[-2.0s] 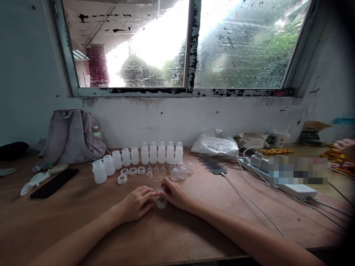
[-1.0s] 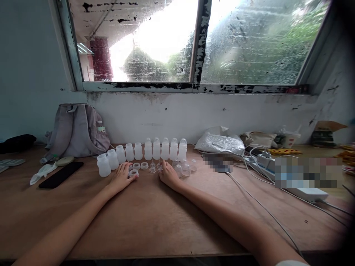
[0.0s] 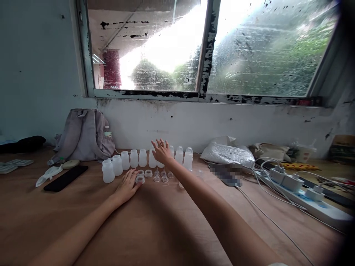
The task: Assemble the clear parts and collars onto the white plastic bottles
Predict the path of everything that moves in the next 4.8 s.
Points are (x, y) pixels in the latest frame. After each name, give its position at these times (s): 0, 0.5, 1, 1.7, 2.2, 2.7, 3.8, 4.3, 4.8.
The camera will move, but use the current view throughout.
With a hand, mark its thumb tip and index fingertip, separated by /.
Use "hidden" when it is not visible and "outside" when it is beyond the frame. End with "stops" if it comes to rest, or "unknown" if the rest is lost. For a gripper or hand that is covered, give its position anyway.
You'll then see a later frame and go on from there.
white plastic bottle: (153, 160) (152, 180) (153, 201) (154, 199) (156, 198) (142, 190) (151, 201) (152, 200) (155, 201)
clear dome cap: (159, 162) (167, 185) (173, 204) (171, 203) (175, 200) (190, 180) (204, 181) (205, 184) (205, 184)
white screw collar: (157, 164) (161, 183) (165, 203) (165, 201) (168, 199) (153, 188) (163, 203) (164, 201) (167, 201)
clear silicone nipple: hidden hidden hidden hidden hidden (159, 189) (170, 205) (171, 202) (173, 201)
left hand: (141, 182)/(141, 172) (152, 194)/(149, 175) (157, 211)/(160, 193) (157, 207)/(161, 192) (159, 206)/(162, 190) (143, 196)/(148, 183) (151, 209)/(157, 193) (155, 208)/(159, 192) (158, 209)/(162, 193)
right hand: (155, 152)/(153, 144) (164, 191)/(161, 183) (168, 213)/(167, 198) (166, 212)/(161, 193) (170, 209)/(162, 189) (188, 176)/(184, 176) (204, 187)/(205, 175) (180, 191)/(177, 185) (170, 208)/(169, 195)

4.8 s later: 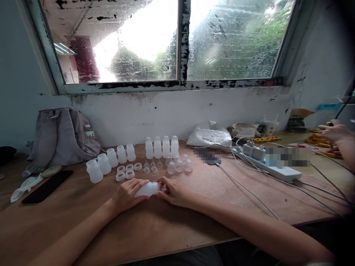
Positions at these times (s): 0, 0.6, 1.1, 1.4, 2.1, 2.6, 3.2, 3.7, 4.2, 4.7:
white plastic bottle: (144, 191) (144, 190) (147, 193) (147, 193) (143, 190) (141, 189) (141, 188) (141, 187) (142, 186) (141, 182)
white screw collar: (155, 188) (156, 188) (158, 191) (158, 191) (155, 189) (154, 186) (154, 185) (153, 184) (157, 189) (161, 183)
clear silicone nipple: (161, 188) (162, 186) (164, 189) (163, 189) (161, 188) (160, 184) (160, 183) (159, 182) (162, 188) (166, 181)
left hand: (148, 197)/(149, 182) (148, 197)/(149, 181) (149, 201)/(153, 186) (150, 201)/(152, 184) (146, 197)/(148, 181) (145, 195)/(146, 179) (144, 195)/(146, 179) (143, 193)/(145, 178) (144, 192)/(145, 178) (142, 185)/(142, 174)
right hand: (158, 194)/(157, 183) (157, 190)/(155, 184) (158, 196)/(158, 188) (159, 197)/(157, 187) (159, 184)/(159, 187) (162, 182)/(164, 188) (161, 179)/(165, 186) (161, 186)/(162, 183) (160, 183)/(164, 185) (164, 175)/(166, 175)

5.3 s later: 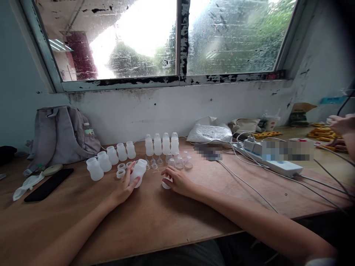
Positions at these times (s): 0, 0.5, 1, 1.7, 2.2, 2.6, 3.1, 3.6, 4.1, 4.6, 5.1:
white plastic bottle: (138, 173) (139, 175) (138, 161) (140, 148) stops
white screw collar: (166, 183) (166, 183) (167, 184) (167, 183) (164, 186) (159, 184) (152, 182) (150, 180) (147, 178) stops
clear silicone nipple: (167, 179) (168, 179) hidden hidden hidden hidden hidden hidden (149, 175) stops
left hand: (138, 176)/(135, 162) (141, 181)/(139, 165) (138, 162)/(136, 152) (140, 148)/(139, 143) (150, 166)/(154, 159) (149, 184)/(155, 175) (150, 186)/(156, 176) (154, 187)/(156, 169) (151, 181)/(155, 169) stops
right hand: (165, 179)/(162, 177) (165, 180)/(162, 178) (166, 181)/(162, 178) (166, 181)/(162, 179) (162, 182)/(165, 179) (153, 176)/(156, 179) (154, 177)/(154, 179) (153, 179)/(151, 177) (152, 177)/(146, 175) stops

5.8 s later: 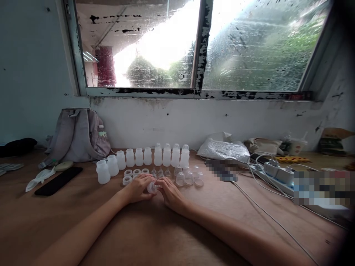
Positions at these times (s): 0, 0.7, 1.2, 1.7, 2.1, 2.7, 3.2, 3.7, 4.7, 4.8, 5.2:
white screw collar: (151, 188) (143, 184) (144, 184) (146, 181) stops
clear silicone nipple: (156, 187) (166, 177) (168, 172) (168, 174) (168, 175) stops
white plastic bottle: (158, 157) (158, 157) (158, 157) (158, 157) (158, 157) (157, 158) (155, 167) (132, 178) (153, 189) (156, 188) (156, 188)
clear dome cap: (158, 146) (158, 146) (158, 146) (158, 146) (158, 146) (158, 147) (171, 162) (193, 168) (181, 184) hidden hidden
white screw collar: (158, 150) (158, 150) (158, 150) (158, 150) (158, 150) (157, 151) (164, 163) (140, 174) (162, 188) (165, 189) (166, 187)
clear silicone nipple: hidden hidden hidden hidden hidden hidden hidden (146, 173) (169, 189) stops
left hand: (154, 194)/(157, 183) (148, 189)/(148, 172) (141, 186)/(143, 184) (142, 183)/(145, 181) (143, 182)/(145, 178) (143, 181)/(145, 177) (159, 175)/(155, 158) (137, 184)/(137, 174) (151, 194)/(155, 181) (153, 194)/(157, 180) (154, 195)/(157, 180)
right hand: (161, 188)/(155, 186) (166, 178)/(163, 174) (171, 170)/(169, 167) unknown

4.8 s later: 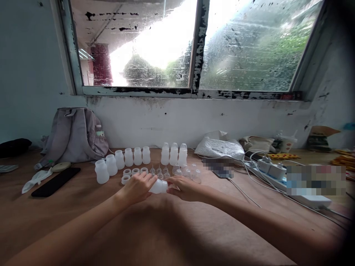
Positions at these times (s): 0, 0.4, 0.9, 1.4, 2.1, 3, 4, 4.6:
white plastic bottle: (155, 186) (155, 186) (144, 198) (142, 199) (142, 201) (141, 202) (144, 176) (155, 156)
white screw collar: (164, 187) (166, 185) (160, 190) (159, 190) (160, 191) (159, 195) (163, 194) (163, 194)
left hand: (152, 192)/(156, 179) (154, 193)/(157, 179) (155, 198)/(156, 199) (149, 184)/(155, 201) (148, 183)/(156, 206) (148, 186)/(155, 207) (145, 175)/(145, 172) (143, 182)/(143, 173)
right hand: (168, 189)/(164, 183) (166, 183)/(164, 183) (164, 195)/(159, 184) (168, 181)/(171, 191) (169, 185)/(172, 191) (169, 194)/(167, 190) (161, 175)/(157, 167) (156, 150)/(153, 150)

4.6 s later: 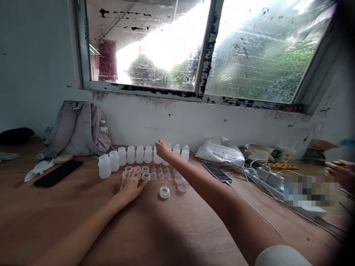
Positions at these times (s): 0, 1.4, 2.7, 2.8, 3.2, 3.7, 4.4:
white screw collar: (164, 193) (164, 191) (153, 196) (153, 197) (154, 196) (154, 197) (130, 182)
clear silicone nipple: (164, 190) (164, 189) (157, 195) (157, 196) (157, 195) (157, 196) (155, 181)
left hand: (145, 179)/(145, 171) (151, 190)/(154, 193) (159, 204)/(160, 188) (159, 205)/(160, 188) (158, 203)/(160, 187) (159, 205)/(160, 188) (130, 185)/(131, 181)
right hand: (159, 150)/(156, 150) (158, 195)/(163, 190) (159, 199)/(157, 194) (159, 199)/(156, 194) (161, 200)/(156, 194) (162, 199)/(157, 195) (156, 183)/(153, 176)

